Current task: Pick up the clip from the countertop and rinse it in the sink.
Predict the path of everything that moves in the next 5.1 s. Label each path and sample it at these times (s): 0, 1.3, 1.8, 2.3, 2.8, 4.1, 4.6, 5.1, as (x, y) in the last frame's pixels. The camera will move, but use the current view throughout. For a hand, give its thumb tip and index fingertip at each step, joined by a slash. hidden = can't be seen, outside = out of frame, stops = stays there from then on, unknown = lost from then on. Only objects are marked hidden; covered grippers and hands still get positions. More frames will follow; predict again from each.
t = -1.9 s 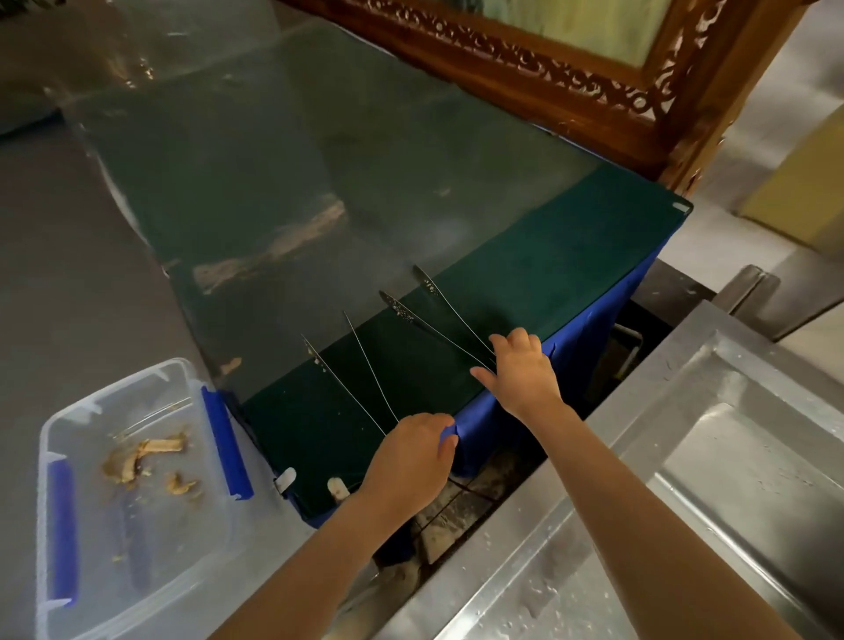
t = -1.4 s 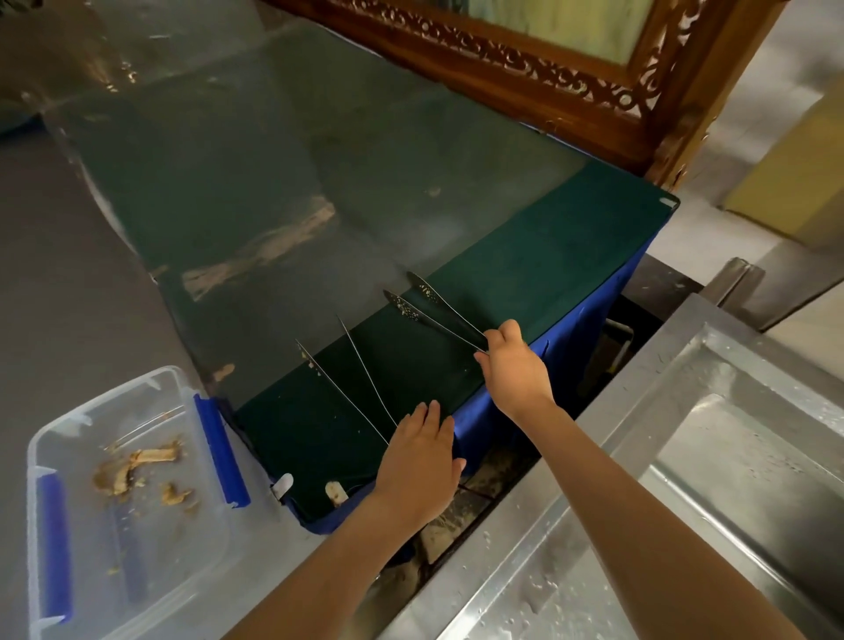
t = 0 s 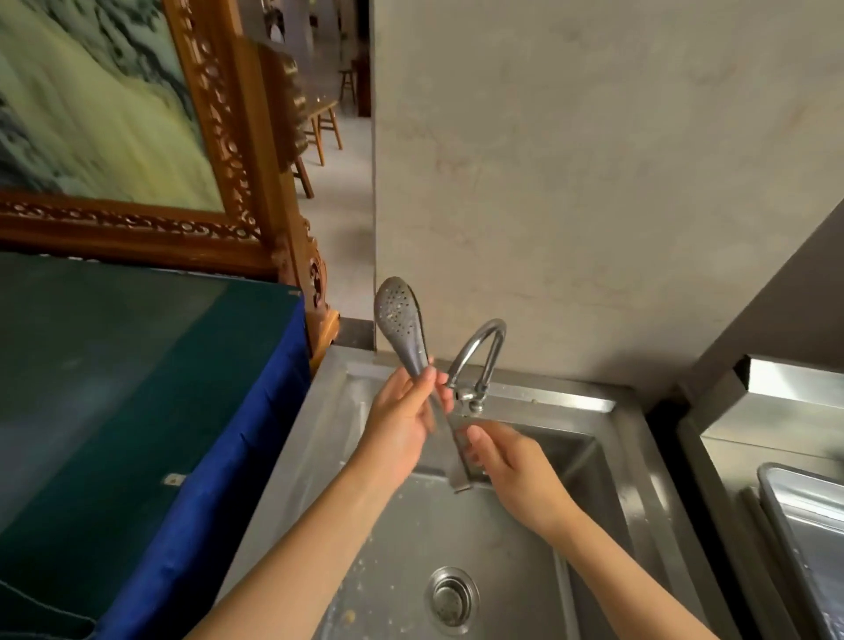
perforated steel tongs: (425, 383) (411, 481) (416, 487) (418, 489) (421, 490) (426, 478) (428, 471) (422, 475)
left hand: (434, 371)/(439, 362) (422, 466)/(424, 468) (427, 471)/(427, 476) (429, 472)/(430, 478) (433, 472)/(433, 477) (442, 469)/(438, 462) (445, 462)/(440, 462) (440, 469)/(431, 462)
right hand: (469, 429)/(466, 455) (479, 417)/(465, 384) (473, 409)/(462, 382) (476, 406)/(462, 394) (466, 404)/(462, 394) (427, 409)/(443, 428) (439, 393)/(452, 420) (440, 394)/(450, 421)

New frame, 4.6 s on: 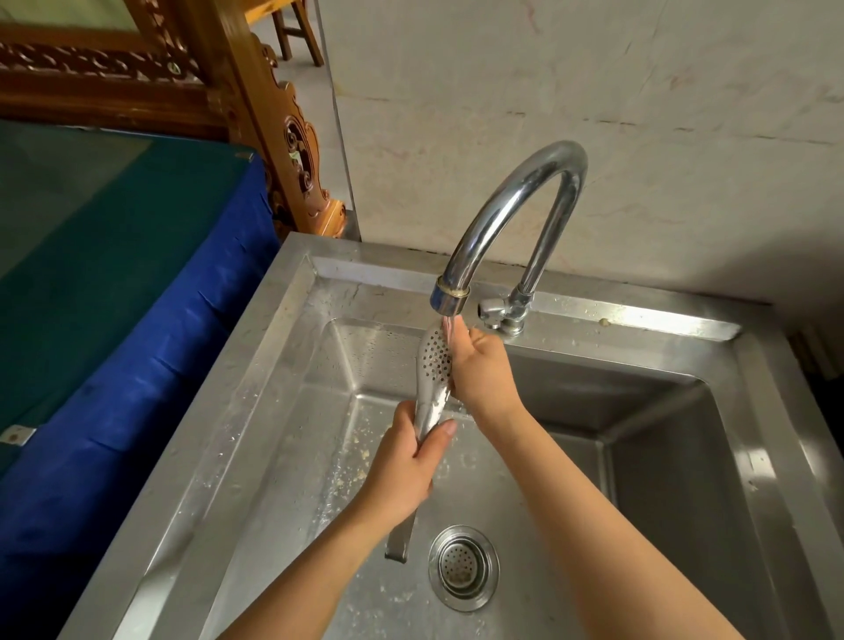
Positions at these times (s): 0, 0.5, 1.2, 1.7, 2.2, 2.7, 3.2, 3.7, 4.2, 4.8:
perforated steel tongs: (422, 433) (412, 437) (425, 416) (431, 401) (430, 401) (421, 442) (427, 441) (423, 447) (420, 443) (436, 375)
left hand: (450, 421)/(442, 419) (442, 430)/(429, 415) (459, 408)/(445, 403) (459, 400)/(456, 384) (438, 408)/(440, 405) (437, 427)/(448, 436) (468, 436)/(467, 448) unknown
right hand: (443, 307)/(464, 354) (446, 309)/(460, 357) (445, 312)/(451, 343) (460, 299)/(468, 333) (463, 287)/(481, 345) (504, 345)/(488, 332) (417, 370)/(426, 337) (426, 388)/(426, 355) (413, 390)/(422, 347) (454, 274)/(431, 288)

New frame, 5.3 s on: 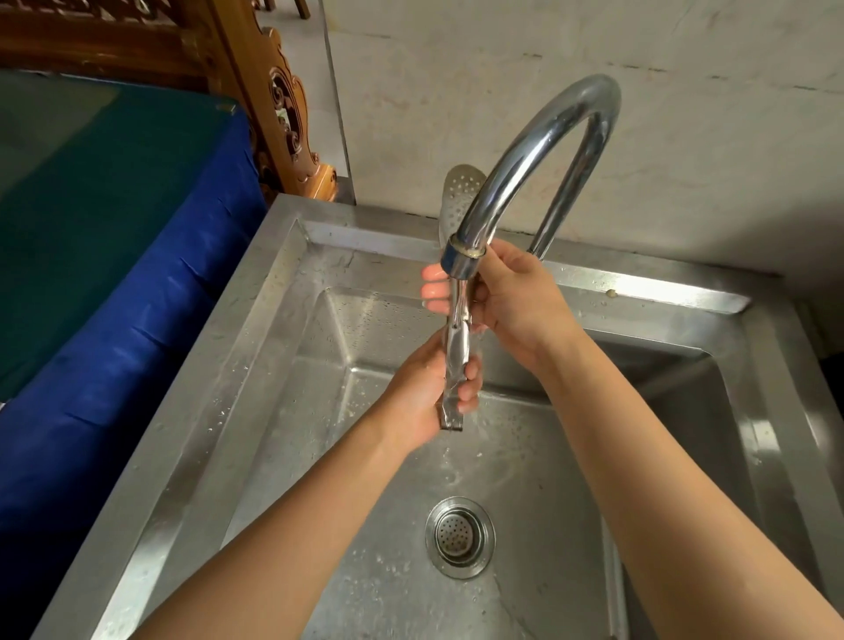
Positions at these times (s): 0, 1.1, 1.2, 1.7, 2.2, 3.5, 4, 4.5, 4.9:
perforated steel tongs: (459, 303) (432, 317) (425, 323) (418, 383) (410, 402) (433, 389) (434, 376) (395, 373) (342, 390)
left hand: (467, 333)/(486, 336) (434, 380)/(422, 391) (419, 388)/(413, 407) (390, 456)/(411, 464) (394, 452)/(380, 440) (433, 433)/(443, 471) (433, 423)/(444, 453) (395, 424)/(377, 403) (376, 473)/(343, 412)
right hand: (464, 240)/(441, 260) (453, 258)/(446, 290) (440, 278)/(437, 306) (469, 290)/(456, 341) (440, 308)/(433, 317) (416, 317)/(431, 311) (442, 282)/(443, 268) (384, 373)/(404, 354) (329, 390)/(344, 398)

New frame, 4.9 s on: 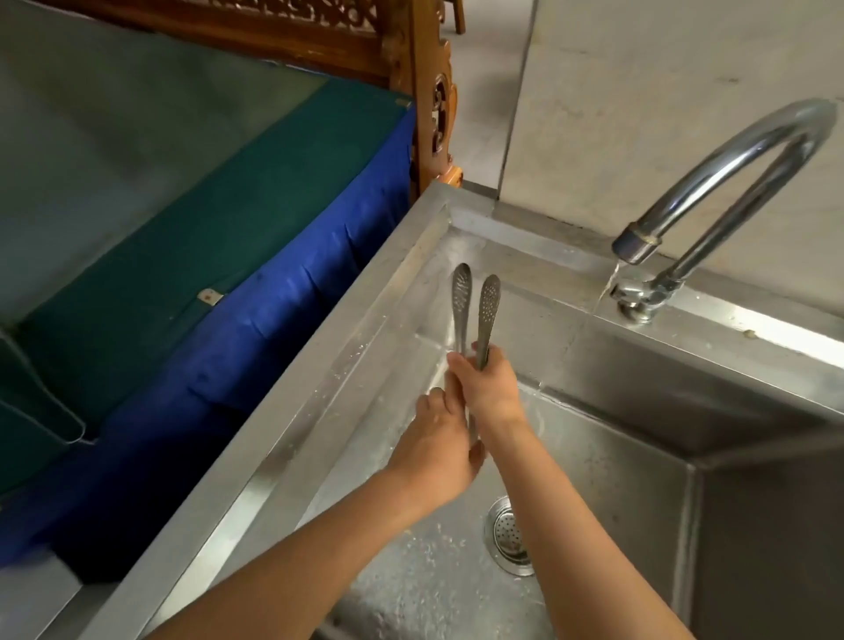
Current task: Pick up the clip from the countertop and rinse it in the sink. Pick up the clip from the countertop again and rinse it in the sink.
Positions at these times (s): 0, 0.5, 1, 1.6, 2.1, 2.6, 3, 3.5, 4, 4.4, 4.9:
perforated steel tongs: (471, 350) (470, 478) (451, 500) (451, 517) stops
perforated steel tongs: (29, 393) (29, 393) (29, 393) (29, 393) (29, 393) (29, 393) (30, 361) (114, 280) (454, 309) (527, 405) (531, 402)
left hand: (479, 432)/(459, 373) (365, 412)/(352, 360) (362, 413)/(351, 364) (325, 387)/(337, 359) (9, 353)/(38, 305) outside (5, 451)/outside (63, 272)/(91, 264) (440, 262)/(461, 256) (549, 373)/(560, 374) (556, 371)/(570, 371)
right hand: (450, 351)/(461, 363) (462, 490)/(483, 483) (438, 507)/(468, 501) (422, 421)/(446, 393) (147, 294)/(197, 254) (14, 419)/(83, 366) (25, 396)/(68, 367) (109, 335)/(148, 344) (456, 374)/(499, 420) (609, 389)/(587, 408) (545, 354)/(590, 302)

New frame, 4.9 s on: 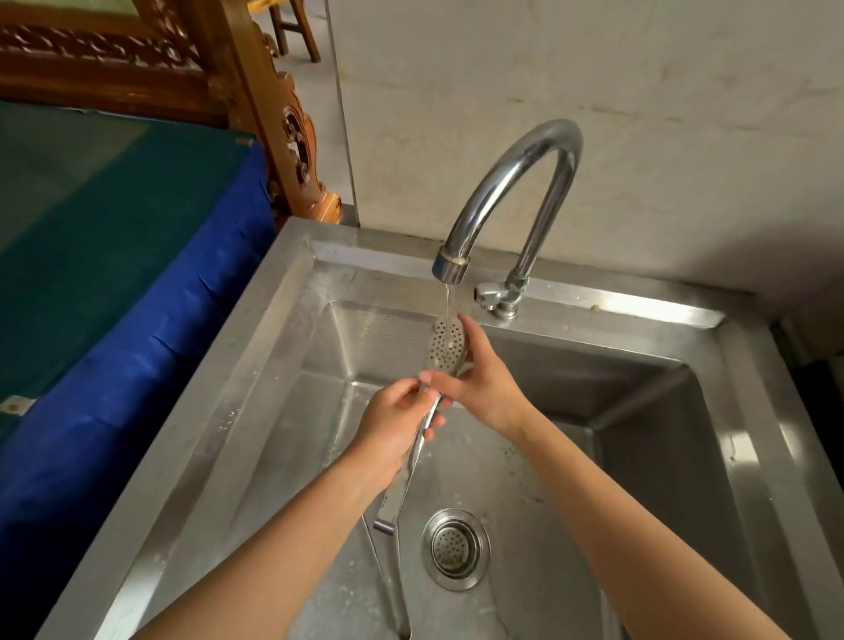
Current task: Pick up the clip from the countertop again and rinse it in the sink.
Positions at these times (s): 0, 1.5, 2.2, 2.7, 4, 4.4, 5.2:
perforated steel tongs: (422, 422) (406, 401) (389, 403) (392, 393) (458, 385) (465, 371) (475, 329)
left hand: (435, 388)/(446, 385) (429, 383)/(408, 407) (396, 378)/(398, 381) (368, 379)/(373, 373) (456, 360)/(472, 341) (450, 331)/(469, 325) (466, 305)/(465, 285)
right hand: (420, 374)/(454, 312) (409, 343)/(425, 327) (452, 324)/(429, 315) (429, 326)/(432, 321) (489, 302)/(480, 322) (507, 309)/(490, 298) (498, 320)/(499, 297)

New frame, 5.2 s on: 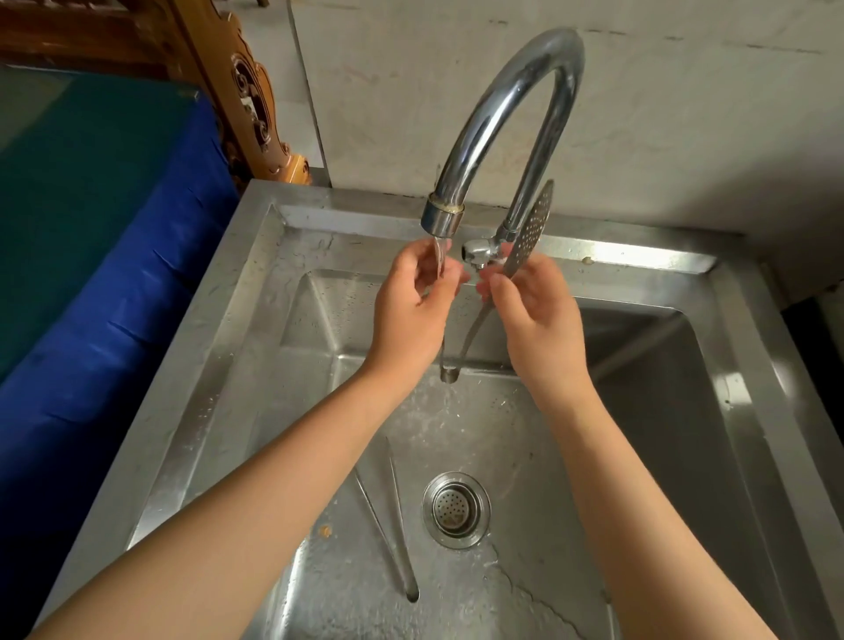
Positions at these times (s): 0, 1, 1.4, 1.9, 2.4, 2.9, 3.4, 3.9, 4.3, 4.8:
perforated steel tongs: (389, 521) (389, 521) (389, 521) (389, 521) (389, 521) (427, 452) (460, 362) (474, 370) (494, 384) (491, 370)
perforated steel tongs: (468, 290) (440, 329) (455, 363) (438, 326) (421, 341) (367, 340) (376, 376) (414, 383) (431, 385) (434, 396)
left hand: (458, 264)/(456, 243) (448, 279)/(445, 285) (452, 277)/(467, 277) (434, 255)/(463, 260) (430, 271)/(442, 312) (381, 269)/(392, 292) (391, 301)/(391, 316) (410, 300)/(433, 320) (426, 299)/(448, 317) (410, 299)/(444, 316)
right hand: (493, 278)/(493, 254) (440, 359)/(439, 399) (447, 416)/(448, 455) (451, 359)/(426, 411) (376, 541)/(411, 513) (420, 472)/(421, 478) (447, 380)/(422, 390) (461, 399)/(448, 418) (480, 419)/(467, 433) (458, 402)/(461, 404)

